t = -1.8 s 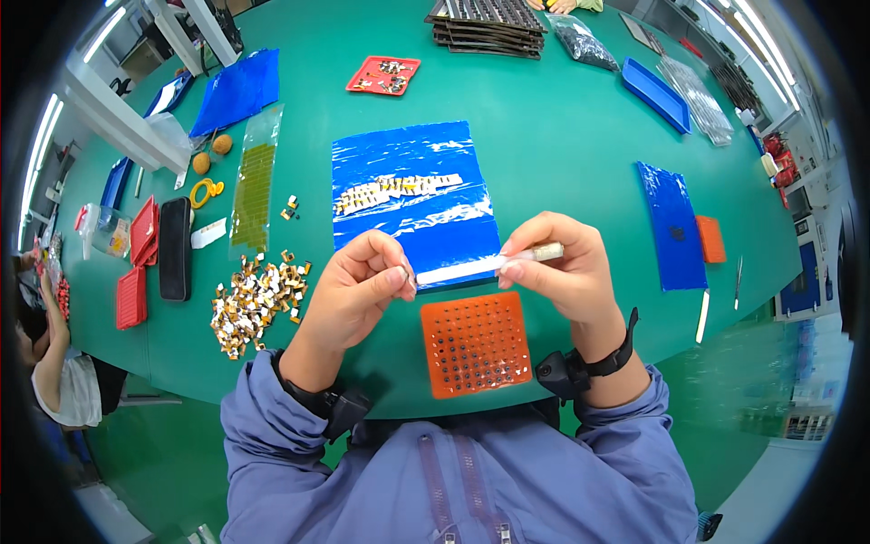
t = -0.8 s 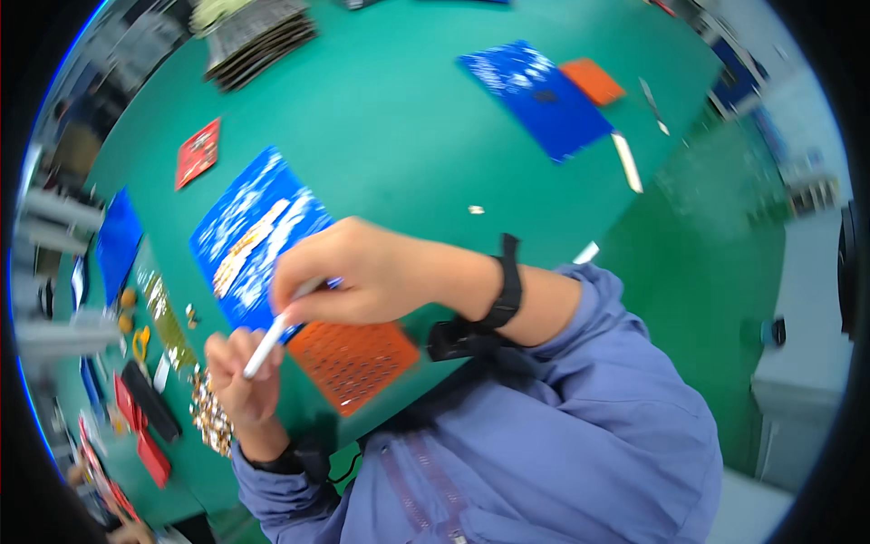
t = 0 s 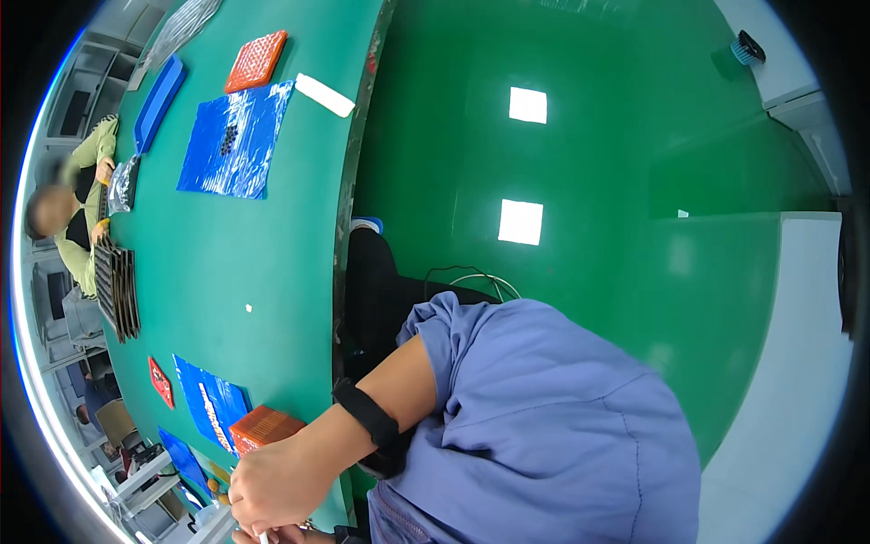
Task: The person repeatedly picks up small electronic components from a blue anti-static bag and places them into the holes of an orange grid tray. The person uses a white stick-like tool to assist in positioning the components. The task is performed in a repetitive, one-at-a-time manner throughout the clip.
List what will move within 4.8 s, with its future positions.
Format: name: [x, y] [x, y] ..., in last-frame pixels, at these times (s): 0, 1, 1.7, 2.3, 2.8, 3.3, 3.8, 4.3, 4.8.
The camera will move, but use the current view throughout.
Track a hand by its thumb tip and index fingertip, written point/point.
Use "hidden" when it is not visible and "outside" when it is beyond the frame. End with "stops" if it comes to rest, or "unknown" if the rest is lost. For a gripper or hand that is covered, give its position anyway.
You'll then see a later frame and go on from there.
white stick tool: [264, 537] [254, 525] [215, 486] [213, 453] [216, 456] [211, 459] [190, 432] [195, 437] [181, 392]
small flex-cable component: hidden hidden [233, 505] [223, 485] hidden hidden hidden hidden hidden
left hand: [247, 528]/[248, 528] [250, 520]/[246, 517] [229, 508]/[229, 502] [219, 488]/[221, 485] [220, 482]/[227, 478] [226, 465]/[228, 465] [215, 486]/[215, 482] [252, 509]/[247, 505] [224, 471]/[224, 472]
right hand: [267, 528]/[263, 514] [261, 524]/[254, 508] [221, 479]/[204, 474] [213, 449]/[206, 446] [211, 446]/[216, 440] [210, 452]/[219, 444] [194, 425]/[205, 417] [198, 425]/[207, 417] [185, 389]/[189, 387]

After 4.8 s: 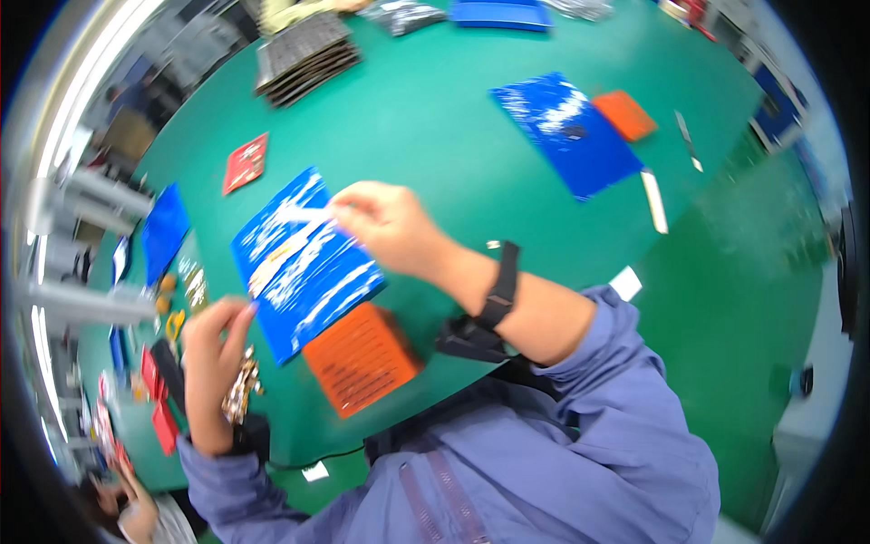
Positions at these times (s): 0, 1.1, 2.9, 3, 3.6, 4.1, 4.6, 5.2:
white stick tool: [321, 215] [331, 229] [328, 324] [328, 324] [326, 329] [325, 331] [333, 332] [362, 371]
small flex-cable component: hidden [281, 290] [285, 366] [285, 366] [287, 366] [285, 366] [289, 366] [291, 323]
left hand: [245, 317]/[241, 317] [279, 297]/[274, 294] [282, 372]/[273, 362] [283, 373]/[273, 362] [286, 372]/[277, 364] [285, 371]/[276, 363] [286, 369]/[278, 361] [286, 323]/[283, 323]
right hand: [335, 219]/[332, 219] [334, 235]/[334, 224] [343, 313]/[335, 303] [342, 312]/[334, 303] [340, 320]/[329, 310] [341, 322]/[332, 313] [346, 319]/[339, 314] [354, 384]/[358, 369]

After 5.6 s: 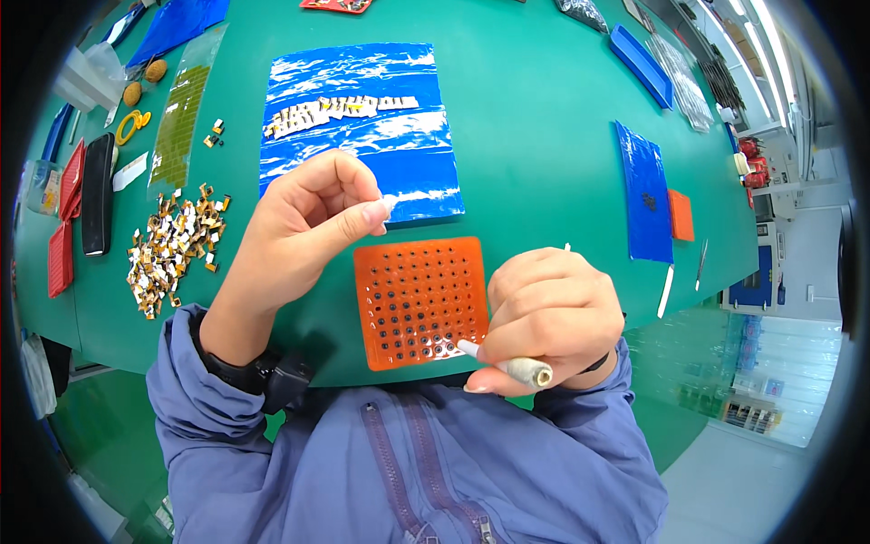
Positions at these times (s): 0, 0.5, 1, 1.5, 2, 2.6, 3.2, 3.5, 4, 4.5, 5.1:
white stick tool: [500, 360] [538, 160] [518, 162] [517, 164] [514, 165] [448, 234] [445, 235] [442, 238] [445, 238] [440, 239] [472, 225]
small flex-cable component: [387, 207] [306, 161] hidden hidden hidden hidden hidden hidden hidden hidden hidden
small flex-cable component: hidden hidden hidden hidden [360, 215] [358, 260] [363, 256] [366, 259] [363, 260] [355, 257] [348, 215]
left hand: [384, 211]/[371, 206] [300, 168]/[298, 162] [261, 158]/[257, 145] [367, 112]/[356, 100] [365, 174]/[352, 168] [347, 250]/[335, 241] [355, 248]/[339, 238] [355, 256]/[344, 242] [355, 258]/[344, 244] [348, 256]/[337, 241] [338, 212]/[331, 202]
right hand: [473, 370]/[497, 347] [564, 130]/[549, 137] [531, 133]/[519, 138] [529, 135]/[517, 144] [529, 154]/[526, 150] [477, 241]/[472, 216] [471, 231]/[465, 219] [467, 234]/[465, 223] [465, 240]/[465, 217] [467, 238]/[465, 222] [485, 240]/[488, 227]

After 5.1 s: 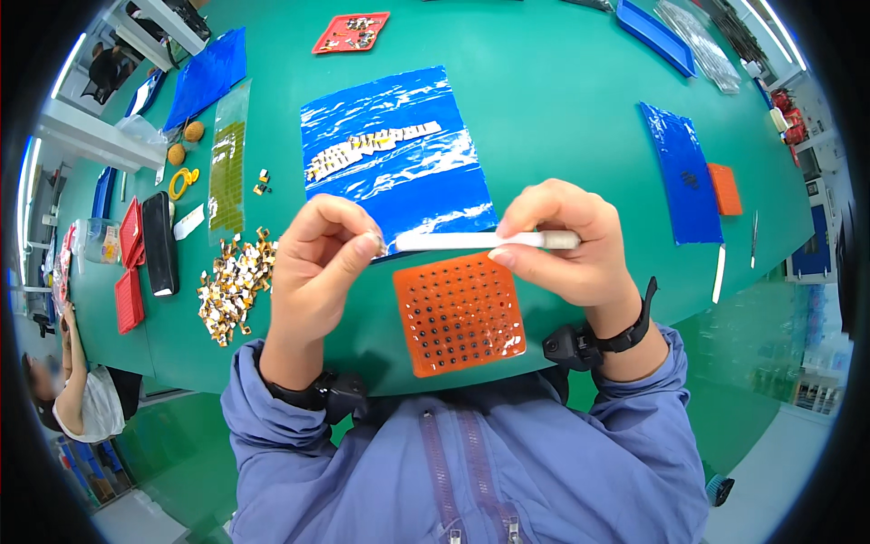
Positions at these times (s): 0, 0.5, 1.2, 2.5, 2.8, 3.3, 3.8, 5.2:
white stick tool: [485, 241] [496, 326] [540, 191] [478, 247] [472, 254] [473, 258] [471, 262] [530, 276]
small flex-cable component: hidden hidden hidden [394, 284] [393, 284] [394, 288] [392, 289] [363, 252]
left hand: [370, 244]/[363, 237] [235, 278]/[230, 271] [388, 143]/[378, 134] [380, 277]/[372, 269] [380, 278]/[373, 271] [383, 287]/[374, 276] [382, 284]/[375, 276] [351, 251]/[345, 246]
right hand: [499, 253]/[500, 241] [465, 344]/[484, 325] [539, 172]/[541, 171] [508, 246]/[499, 226] [502, 246]/[496, 237] [499, 249]/[496, 243] [499, 261]/[496, 243] [514, 295]/[530, 279]

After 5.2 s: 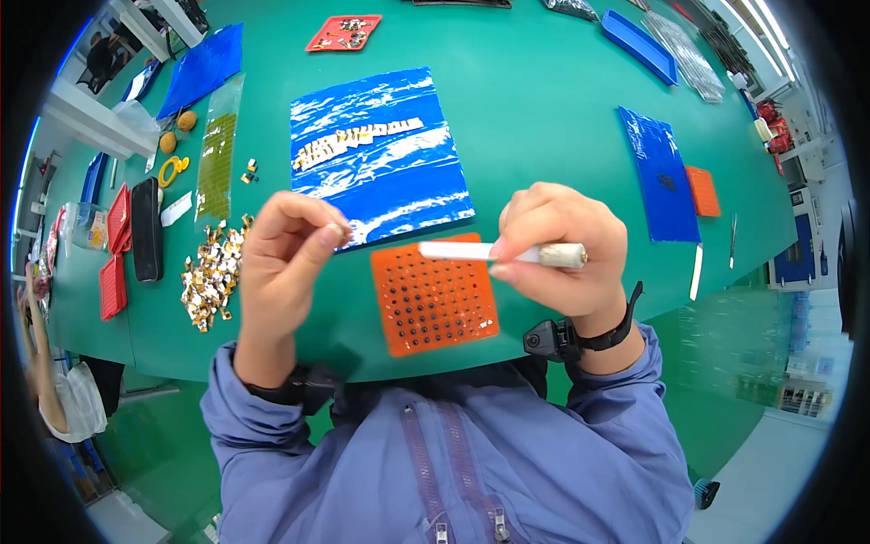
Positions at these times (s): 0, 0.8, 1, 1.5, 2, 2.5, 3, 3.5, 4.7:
white stick tool: [500, 252] [515, 259] [521, 214] [509, 196] [450, 238] [442, 248] [447, 257] [447, 260] [464, 235]
small flex-cable component: hidden hidden hidden [383, 177] [368, 272] [368, 279] [373, 287] [373, 285] [346, 239]
left hand: [333, 230]/[327, 225] [348, 156]/[344, 142] [369, 139]/[362, 131] [382, 180]/[374, 176] [351, 265]/[348, 260] [360, 278]/[352, 267] [366, 284]/[357, 273] [371, 287]/[361, 276] [333, 239]/[326, 231]
right hand: [485, 270]/[500, 254] [488, 279]/[510, 257] [509, 216]/[522, 212] [519, 200]/[518, 185] [480, 240]/[473, 219] [468, 241]/[462, 226] [468, 250]/[470, 242] [470, 253]/[471, 243] [471, 254]/[475, 236]

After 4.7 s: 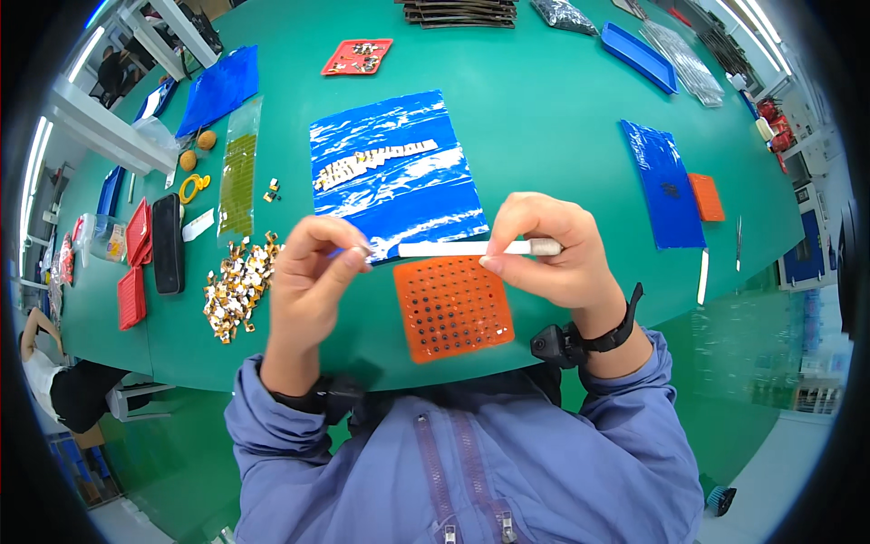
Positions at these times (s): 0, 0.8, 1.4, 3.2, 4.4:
white stick tool: [478, 248] [479, 281] [510, 221] [464, 258] [458, 273]
left hand: [357, 254]/[351, 247] [353, 207]/[353, 189] [430, 149]/[426, 139] [380, 286]/[372, 277] [382, 305]/[375, 289]
right hand: [486, 265]/[489, 249] [463, 294]/[482, 274] [503, 212]/[504, 210] [486, 260]/[482, 244] [479, 268]/[478, 253]

